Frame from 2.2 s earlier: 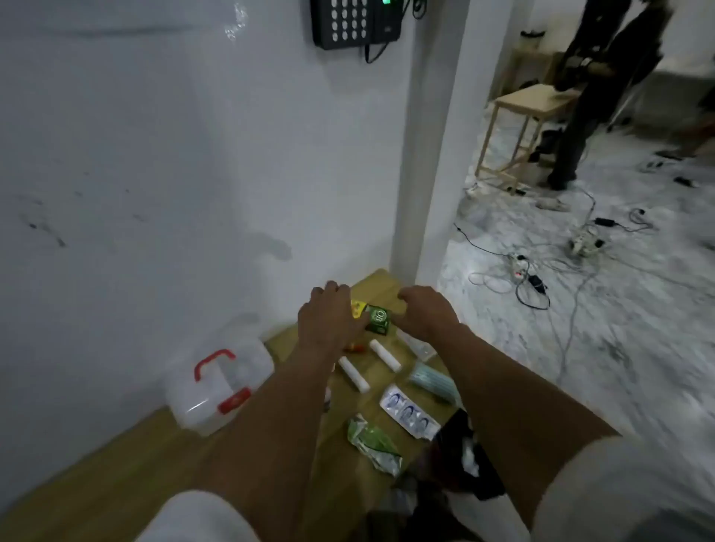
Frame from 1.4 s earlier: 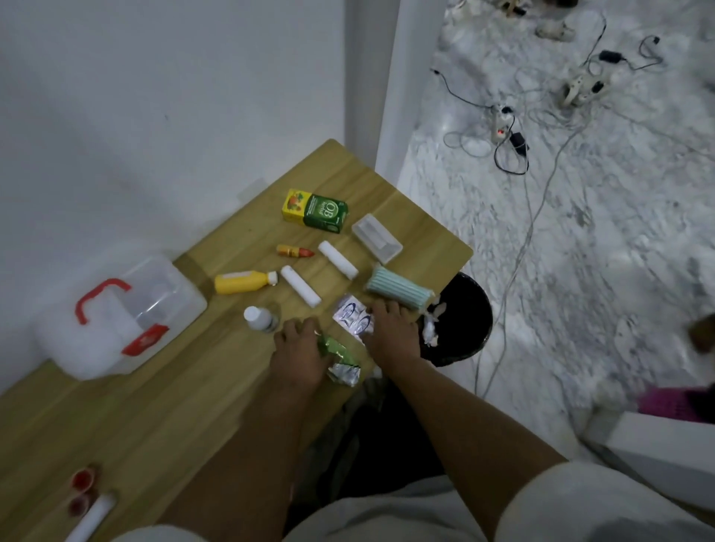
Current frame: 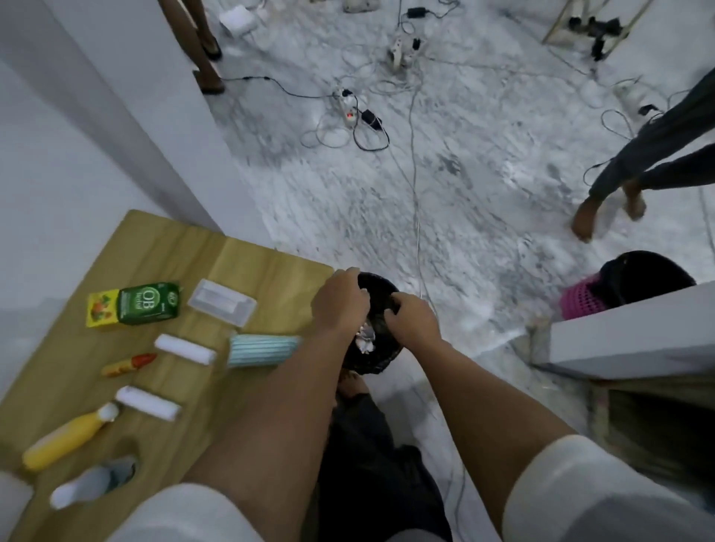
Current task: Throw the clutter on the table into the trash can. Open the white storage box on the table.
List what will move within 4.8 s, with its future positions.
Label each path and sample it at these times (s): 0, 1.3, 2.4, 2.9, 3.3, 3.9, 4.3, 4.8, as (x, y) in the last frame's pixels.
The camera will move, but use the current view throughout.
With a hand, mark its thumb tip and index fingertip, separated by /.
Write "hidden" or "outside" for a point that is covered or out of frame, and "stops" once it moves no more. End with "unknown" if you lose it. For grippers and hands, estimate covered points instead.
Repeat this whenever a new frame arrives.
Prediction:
white storage box with clear lid and red handle: (11, 503) outside outside outside (61, 535) (66, 509) (51, 536) outside
left hand: (361, 285)/(357, 272) outside outside outside outside outside outside outside
right hand: (389, 312)/(394, 306) outside outside outside outside outside outside (146, 386)/(154, 376)

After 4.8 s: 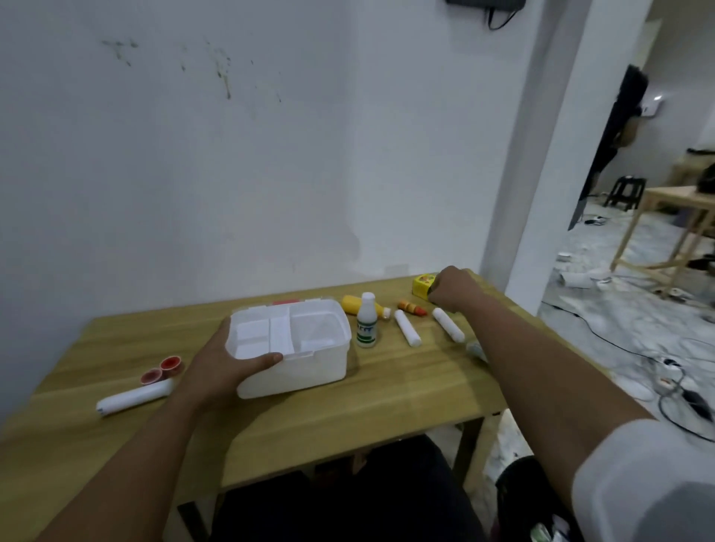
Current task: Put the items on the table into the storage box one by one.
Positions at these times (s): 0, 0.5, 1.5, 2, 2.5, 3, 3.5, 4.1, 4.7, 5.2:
white storage box with clear lid and red handle: (290, 346) (289, 347) (294, 330) (289, 340) stops
green and yellow carton: (426, 286) (426, 286) (433, 282) (329, 279) (303, 326) (291, 331) (299, 334) stops
small clear plastic case: (494, 324) (494, 324) (494, 324) (494, 324) (494, 324) (494, 324) (494, 324) (477, 315) (371, 258) (303, 324)
right hand: (436, 299)/(442, 300) (446, 317)/(454, 327) (447, 297)/(457, 286) (352, 286)/(354, 268) (311, 337)/(305, 311) (300, 339)/(297, 330) (346, 275)/(341, 274) (482, 333)/(483, 331) (382, 280)/(390, 254) (314, 337)/(306, 311)

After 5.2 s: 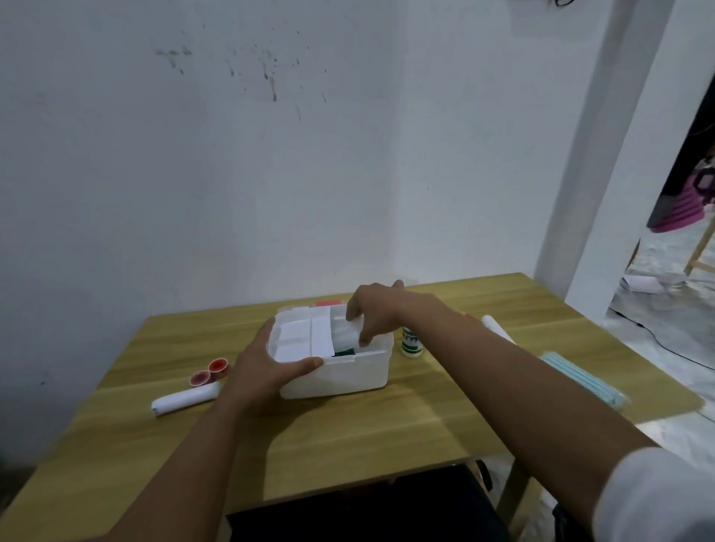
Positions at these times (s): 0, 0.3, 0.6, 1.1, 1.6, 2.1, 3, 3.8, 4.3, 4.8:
pack of light blue face masks: (584, 379) (584, 379) (584, 379) (584, 379) (584, 379) (584, 379) (472, 294) hidden hidden hidden
white bottle with green label: (411, 341) (411, 341) (411, 341) (411, 341) (411, 341) (411, 341) (411, 341) (411, 341) (411, 341) (407, 299)
right hand: (359, 346)/(350, 318) (348, 351)/(340, 320) (345, 345)/(338, 325) (337, 346)/(332, 329) (336, 345)/(336, 332) (389, 291)/(392, 282) (468, 307)/(470, 279) (345, 354)/(340, 353) (390, 289)/(381, 289) (400, 279)/(404, 266)

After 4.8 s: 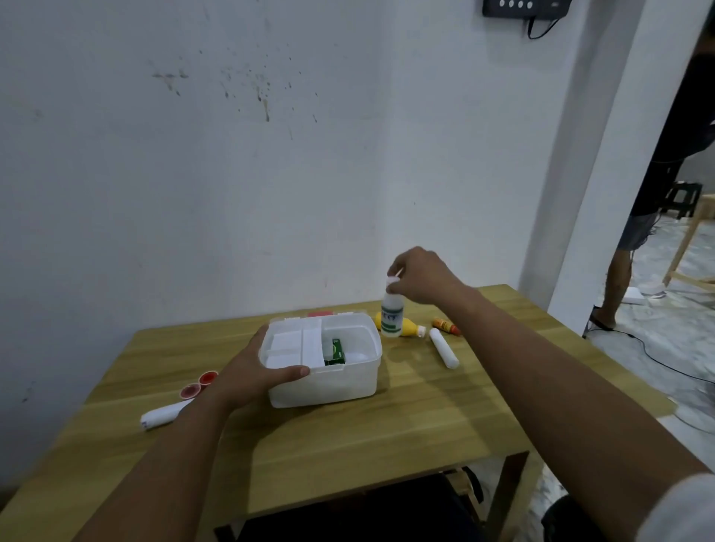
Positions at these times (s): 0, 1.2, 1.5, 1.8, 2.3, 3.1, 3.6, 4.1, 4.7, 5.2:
white bottle with green label: (392, 310) (349, 327) stops
yellow bottle with white cap: (407, 327) (389, 320) (388, 315) (382, 284) (363, 346) stops
small orange bottle with red cap: (446, 326) (446, 326) (446, 326) (446, 326) (443, 325) (440, 323) (394, 286) (347, 350) stops
right hand: (388, 291)/(392, 278) (413, 329)/(409, 327) (408, 313)/(403, 307) (383, 262)/(381, 250) (357, 335)/(350, 326) (439, 319)/(448, 317) (400, 296)/(407, 285) (349, 330)/(342, 331) (366, 291)/(366, 291) (440, 349)/(456, 350)

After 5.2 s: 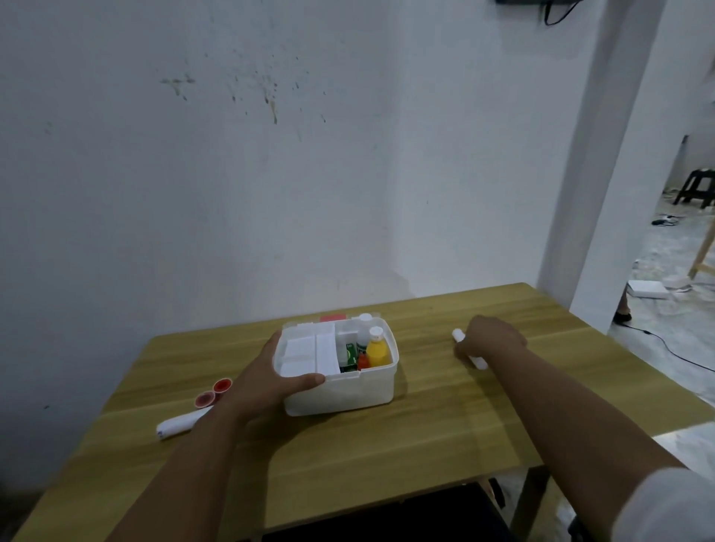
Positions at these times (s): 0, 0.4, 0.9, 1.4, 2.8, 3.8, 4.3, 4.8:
white bandage roll: hidden (457, 354) (399, 315) (380, 333) hidden hidden hidden hidden
white bandage roll: (469, 349) (453, 356) (388, 304) (367, 330) (361, 359) stops
pair of red tape rolls: (213, 392) (213, 392) (213, 392) (213, 392) (218, 388) (306, 346) (304, 359) (299, 370)
left hand: (323, 377)/(298, 328) (323, 377)/(300, 330) (324, 376)/(302, 332) (322, 375)/(301, 332) (226, 389)/(208, 375) (314, 356)/(313, 339) (310, 361)/(302, 357) (242, 349)/(253, 336)
right hand: (458, 353)/(475, 353) (449, 348)/(464, 347) (384, 309)/(395, 292) (363, 335)/(376, 309) (363, 365)/(376, 314) (366, 361)/(372, 315) stops

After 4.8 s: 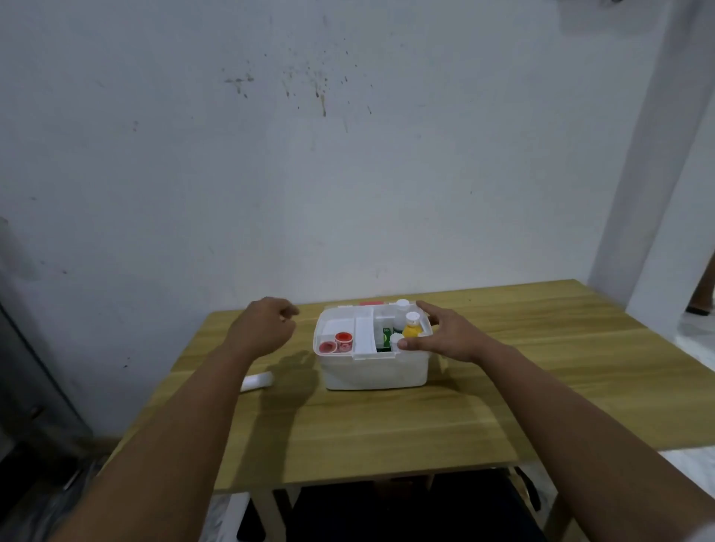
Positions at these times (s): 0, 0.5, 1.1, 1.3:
long white bandage roll: (255, 382) (250, 381) (364, 319) (369, 326)
left hand: (288, 324)/(298, 314) (250, 388)/(240, 391) (365, 322)/(351, 315) (367, 321)/(353, 321)

